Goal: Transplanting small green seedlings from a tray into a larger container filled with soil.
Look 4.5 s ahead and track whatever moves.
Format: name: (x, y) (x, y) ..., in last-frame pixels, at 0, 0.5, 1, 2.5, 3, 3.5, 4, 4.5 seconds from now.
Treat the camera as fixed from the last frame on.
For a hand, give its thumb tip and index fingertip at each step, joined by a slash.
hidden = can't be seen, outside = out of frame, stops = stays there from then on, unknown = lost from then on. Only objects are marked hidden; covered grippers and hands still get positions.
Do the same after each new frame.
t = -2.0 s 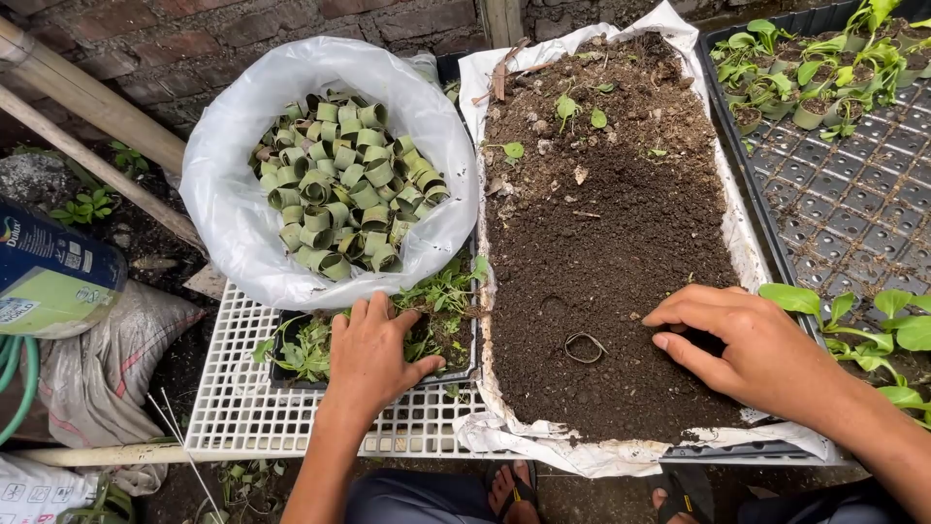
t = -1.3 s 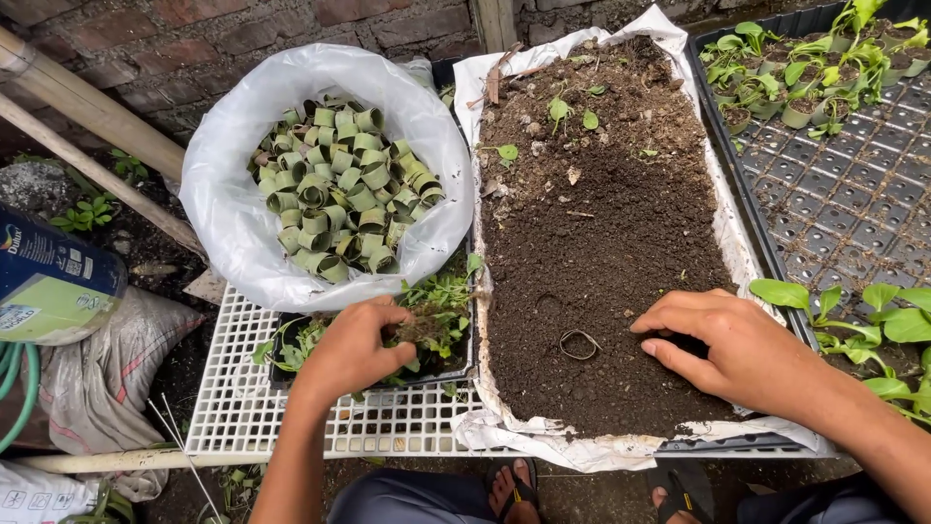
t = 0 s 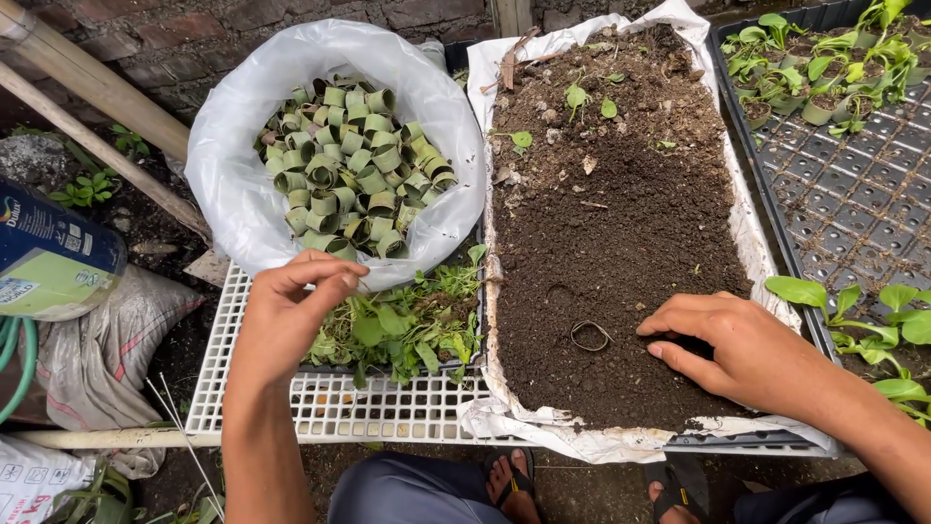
broad-leaved green seedling: (375, 320) (444, 227) (586, 290) (582, 356) (575, 296) (567, 299) (503, 257) (458, 256)
rolled leaf ring pot: (589, 336) (589, 336) (589, 336) (589, 336) (589, 336) (589, 336) (589, 336) (564, 320)
left hand: (355, 281)/(364, 279) (400, 246)/(387, 231) (567, 290)/(570, 269) (581, 327)/(592, 307) (573, 317)/(564, 283) (596, 321)/(609, 292) (525, 273)/(538, 263) (477, 273)/(493, 266)
right hand: (652, 350)/(638, 336) (648, 334)/(632, 320) (583, 302)/(574, 289) (596, 347)/(602, 313) (633, 302)/(634, 281) (636, 323)/(643, 305) (614, 306)/(610, 256) (568, 333)/(546, 312)

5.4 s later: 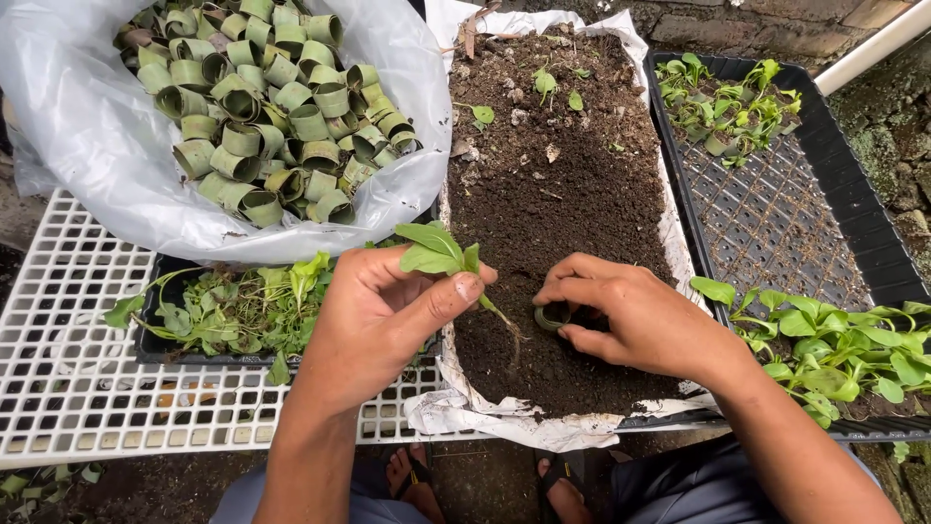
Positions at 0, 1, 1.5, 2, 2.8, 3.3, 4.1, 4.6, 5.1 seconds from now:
broad-leaved green seedling: (448, 258) (507, 270) (493, 273) (518, 287) (521, 284) (527, 282) (519, 272) (518, 275) (528, 283)
left hand: (479, 287)/(490, 273) (523, 286)/(516, 300) (517, 274)/(525, 280) (527, 292)/(531, 292) (518, 294)/(519, 310) (529, 293)/(531, 308) (523, 291)/(527, 307) (527, 292)/(528, 303) (532, 293)/(539, 295)
right hand: (561, 334)/(536, 306) (553, 285)/(530, 272) (555, 293)/(533, 274) (553, 295)/(534, 275) (550, 351)/(556, 317) (601, 227)/(575, 234) (647, 230)/(607, 243) (569, 326)/(541, 301) (562, 331)/(536, 307)

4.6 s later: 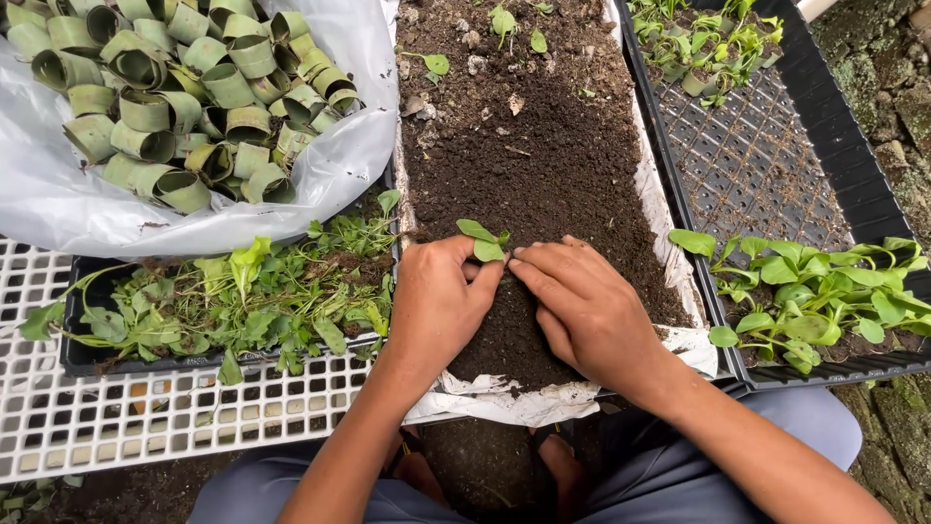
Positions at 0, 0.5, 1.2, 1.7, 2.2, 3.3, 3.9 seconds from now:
broad-leaved green seedling: (484, 242) (496, 250) (503, 251) (450, 228) (482, 237) (491, 249) (491, 249)
left hand: (495, 259)/(497, 271) (501, 260)/(508, 262) (505, 263)/(514, 254) (462, 241)/(455, 279) (490, 254)/(499, 255) (500, 253)/(509, 249) (499, 262)/(506, 250)
right hand: (542, 292)/(511, 268) (537, 298)/(507, 274) (537, 281)/(516, 282) (508, 325)/(503, 296) (528, 267)/(512, 251) (540, 312)/(508, 262) (547, 307)/(516, 265)

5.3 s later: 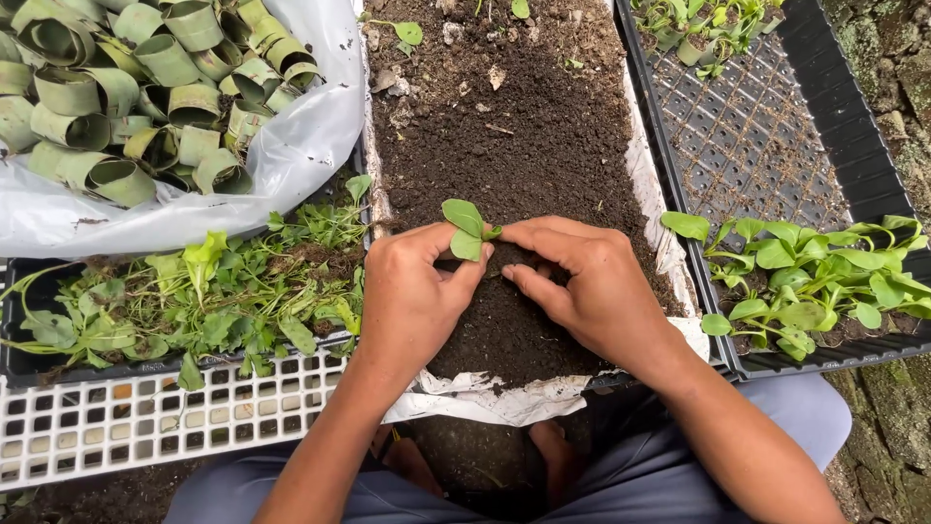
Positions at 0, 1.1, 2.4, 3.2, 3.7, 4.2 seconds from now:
broad-leaved green seedling: (470, 230) (466, 237) (462, 242) (449, 250) (507, 305) (516, 288)
rolled leaf ring pot: (492, 266) (492, 266) (492, 266) (537, 270) (550, 284) (545, 290)
left hand: (478, 239)/(488, 247) (474, 243)/(484, 245) (481, 253)/(484, 246) (508, 290)/(492, 223) (514, 310)/(499, 238) (510, 296)/(519, 262)
right hand: (515, 267)/(492, 231) (530, 289)/(496, 239) (533, 290)/(498, 241) (508, 290)/(507, 246) (526, 283)/(500, 257) (528, 279)/(503, 260)

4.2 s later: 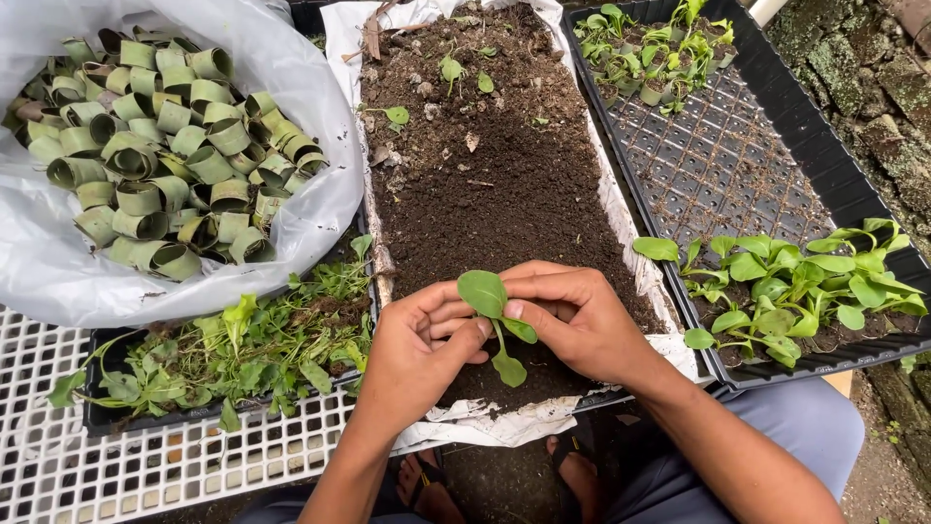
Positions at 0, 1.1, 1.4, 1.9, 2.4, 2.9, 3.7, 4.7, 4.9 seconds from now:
broad-leaved green seedling: (496, 319) (494, 317) (492, 321) (495, 314) (484, 307) (474, 300) (642, 225) (702, 243) (702, 231)
rolled leaf ring pot: (498, 314) (495, 319) (495, 321) (496, 319) (507, 320) (494, 341) (612, 236) (702, 262) (708, 251)
left hand: (491, 326)/(498, 296) (493, 327)/(495, 293) (491, 327)/(493, 293) (488, 329)/(485, 282) (487, 333)/(484, 288) (491, 311)/(494, 300) (376, 291)/(363, 252) (392, 297)/(382, 254) (399, 301)/(391, 257)
right hand: (504, 310)/(482, 295) (500, 320)/(479, 292) (494, 329)/(474, 295) (503, 316)/(481, 293) (506, 340)/(484, 300) (496, 362)/(479, 337) (630, 259)/(612, 219) (716, 258)/(694, 251) (731, 247)/(698, 222)

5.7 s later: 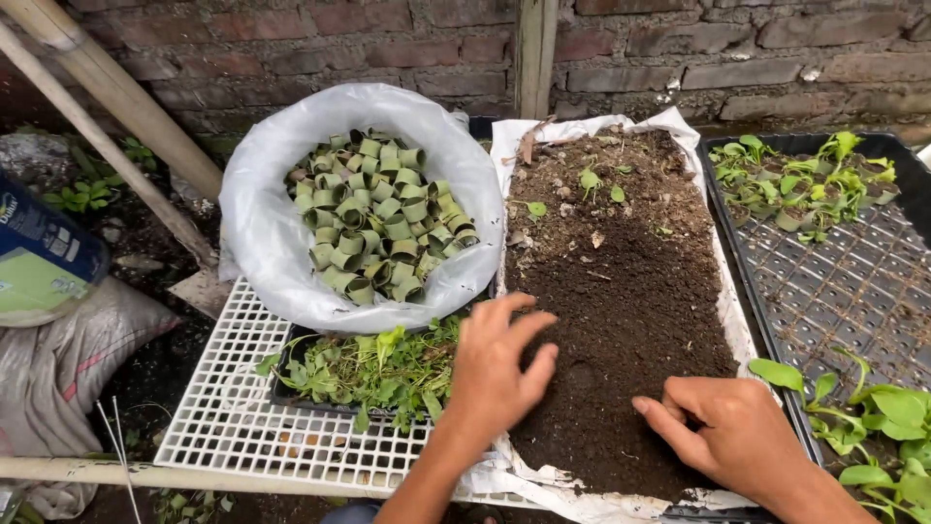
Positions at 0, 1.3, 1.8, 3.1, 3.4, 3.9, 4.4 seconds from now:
left hand: (552, 347)/(554, 316) (589, 370)/(582, 362) (518, 316)/(526, 303) (359, 339)/(358, 349) (348, 334)/(351, 325) (419, 365)/(418, 379) (357, 322)/(358, 333)
right hand: (640, 408)/(695, 434) (665, 401)/(655, 379) (672, 387)/(660, 378) (670, 410)/(683, 413) stops

